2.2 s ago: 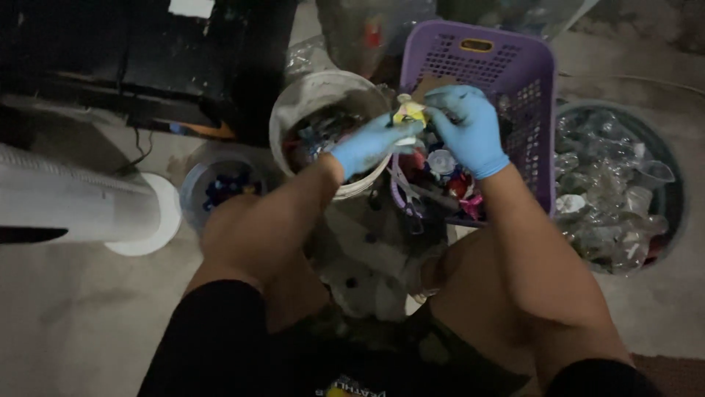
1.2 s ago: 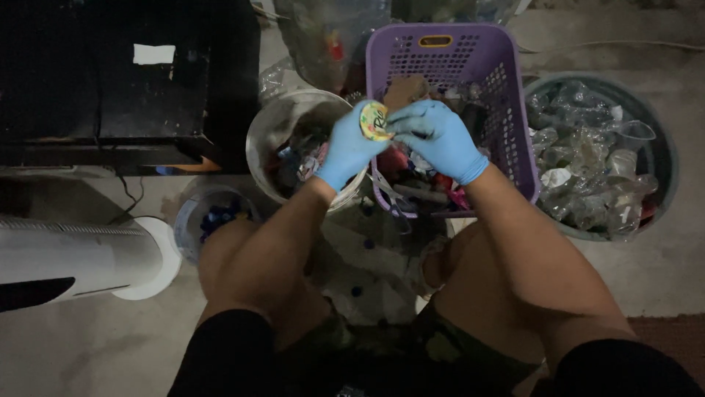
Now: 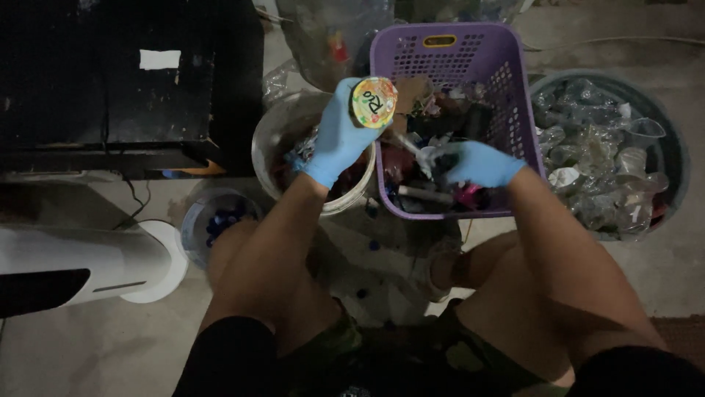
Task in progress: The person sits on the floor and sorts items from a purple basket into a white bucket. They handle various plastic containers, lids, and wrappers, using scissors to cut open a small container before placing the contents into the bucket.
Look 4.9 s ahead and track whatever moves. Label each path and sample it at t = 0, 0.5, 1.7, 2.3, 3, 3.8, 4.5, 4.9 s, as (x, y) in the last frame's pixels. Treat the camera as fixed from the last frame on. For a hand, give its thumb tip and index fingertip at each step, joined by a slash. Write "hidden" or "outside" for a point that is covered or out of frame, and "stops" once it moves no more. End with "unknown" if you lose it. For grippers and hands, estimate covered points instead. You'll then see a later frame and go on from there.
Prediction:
small yellow Rio cup: (373, 103) (368, 111) (391, 137) (381, 144) (382, 165) (379, 180) (379, 183) (370, 171)
dark-handled scissors: (421, 157) (438, 151) (442, 142) (433, 155) (430, 165) (433, 170) (430, 176) (427, 155)
left hand: (393, 121)/(371, 82) (392, 116)/(375, 97) (404, 135)/(400, 120) (392, 156)/(397, 135) (387, 178)/(393, 160) (378, 199)/(391, 179) (376, 200)/(391, 178) (374, 189)/(382, 172)
right hand: (448, 180)/(438, 156) (441, 166)/(420, 168) (437, 156)/(425, 157) (436, 175)/(436, 156) (435, 185)/(432, 160) (446, 178)/(441, 161) (434, 195)/(431, 170) (443, 174)/(438, 154)

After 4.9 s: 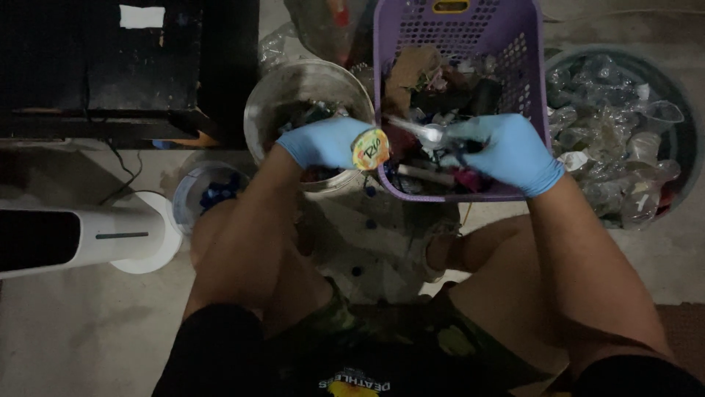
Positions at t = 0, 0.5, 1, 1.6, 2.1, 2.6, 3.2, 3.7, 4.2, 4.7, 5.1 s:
small yellow Rio cup: (370, 149) (353, 79) (356, 85) (352, 81) (361, 84) (403, 121) (391, 118) (382, 115) (386, 117) (390, 103) (396, 109)
dark-handled scissors: (432, 135) (405, 169) (405, 170) (399, 175) (402, 183) stops
left hand: (374, 168)/(383, 150) (370, 103)/(359, 63) (370, 109)/(365, 67) (366, 103)/(362, 64) (373, 104)/(369, 77) (391, 137)/(412, 95) (402, 115)/(395, 99) (392, 118)/(389, 108) (388, 107)/(394, 103) (397, 110)/(390, 86) (402, 110)/(395, 108)
right hand: (447, 155)/(444, 133) (411, 179)/(416, 173) (423, 183)/(421, 173) (412, 193)/(414, 172) (404, 180)/(417, 177) (416, 104)/(417, 97) (416, 107)/(412, 110) (409, 117)/(404, 123) (404, 122)/(400, 128) (407, 107)/(410, 101) (412, 110)/(407, 112)

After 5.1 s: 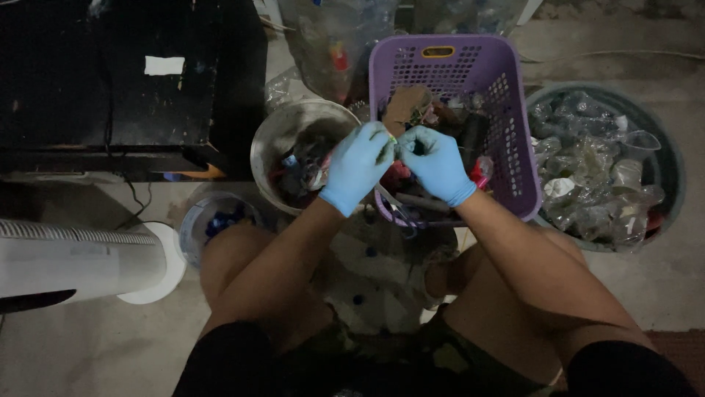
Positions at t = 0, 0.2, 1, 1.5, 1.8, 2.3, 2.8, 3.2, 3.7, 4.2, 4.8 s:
small yellow Rio cup: (389, 143) (393, 145) (393, 128) (398, 138) (404, 137) (400, 136) (403, 130) stops
left hand: (394, 144)/(388, 142) (391, 150)/(383, 149) (389, 140)/(384, 138) (396, 162)/(392, 155) (396, 158)/(392, 152) (392, 148)/(392, 144) (400, 154)/(396, 138) (391, 148)/(382, 136) (389, 141)/(386, 144) (387, 132)/(382, 144) (380, 133)/(377, 138)
right hand: (404, 144)/(398, 146) (404, 144)/(399, 149) (407, 148)/(402, 146) (407, 159)/(408, 167) (404, 154)/(409, 165) (406, 153)/(410, 159) (410, 149)/(412, 155) (404, 152)/(407, 160) (401, 150)/(403, 163) stops

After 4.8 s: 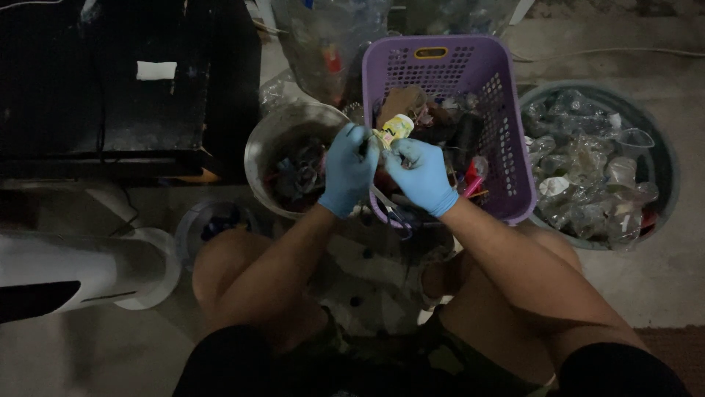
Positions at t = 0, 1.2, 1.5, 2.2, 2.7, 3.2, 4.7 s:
small yellow Rio cup: (394, 130) (385, 146) (380, 147) (389, 169) (390, 163) (386, 159) (390, 141)
peeled cup lid film: hidden hidden (354, 132) (380, 154) (375, 147) (351, 134) hidden
left hand: (374, 136)/(371, 140) (379, 132)/(372, 134) (356, 123)/(351, 133) (383, 161)/(386, 149) (380, 149)/(380, 148) (360, 130)/(360, 132) (288, 117)/(281, 124)
right hand: (390, 153)/(393, 161) (398, 145)/(399, 148) (396, 146)/(399, 150) (394, 153)/(397, 147) (396, 145)/(406, 150) (400, 143)/(403, 148) (407, 128)/(401, 129)

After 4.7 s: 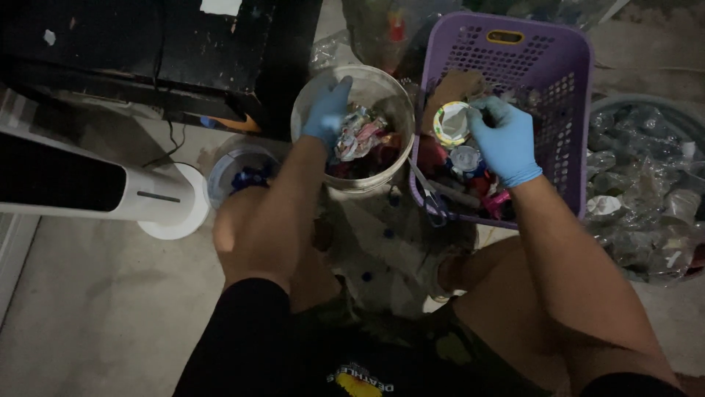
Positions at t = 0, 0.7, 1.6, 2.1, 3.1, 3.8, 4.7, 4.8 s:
small yellow Rio cup: (452, 122) (436, 134) (653, 153) (691, 206) (704, 215) stops
translucent white round lid: (465, 159) (465, 159) (465, 159) (465, 159) (465, 159) (464, 159) (461, 157) (451, 144)
left hand: (347, 77)/(336, 84) (433, 144)/(443, 115) (425, 140)/(416, 115) (401, 150)/(397, 145) (409, 151)/(396, 164) (415, 150)/(400, 161) (458, 159)/(444, 166) (444, 151)/(439, 151)
right hand: (473, 112)/(466, 112) (446, 132)/(452, 130) (670, 174)/(671, 169) (641, 226)/(652, 224) (499, 190)/(502, 189) (476, 159)/(476, 161) (498, 161)/(479, 165) (503, 159)/(483, 159)

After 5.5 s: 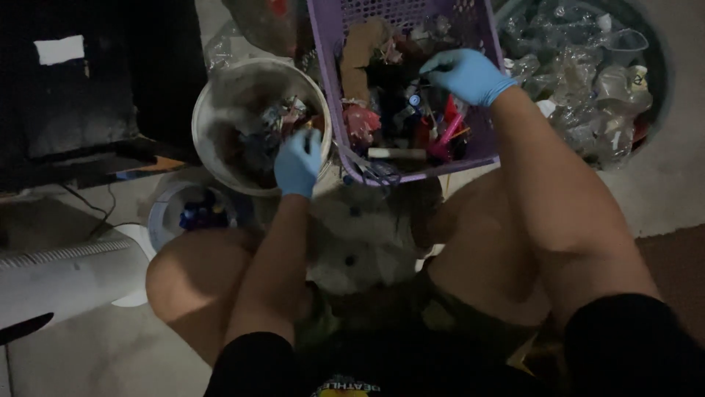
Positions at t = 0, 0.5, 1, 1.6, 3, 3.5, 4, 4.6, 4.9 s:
translucent white round lid: (304, 133) (270, 148) (270, 148) (270, 148) (270, 148) (270, 148) (270, 148) (270, 148) hidden
clear plastic cup: hidden hidden hidden (407, 84) (609, 83) hidden hidden hidden hidden
crumpled red plastic wrapper: (360, 120) (360, 120) (360, 120) (360, 120) (360, 120) (360, 120) (360, 120) (365, 111) (387, 69)
left hand: (316, 134)/(311, 134) (321, 129)/(322, 147) (319, 125)/(317, 141) (325, 128)/(317, 122) (293, 130)/(292, 136) (314, 132)/(309, 146) (330, 133)/(315, 140) (323, 133)/(310, 138) (321, 133)/(309, 137)
right hand: (433, 76)/(421, 74) (391, 138)/(396, 130) (381, 107)/(382, 100) (420, 68)/(419, 47) (623, 85)/(629, 89) (575, 40)/(609, 16) (374, 125)/(379, 124) (377, 108)/(380, 105) (391, 59)/(404, 53)

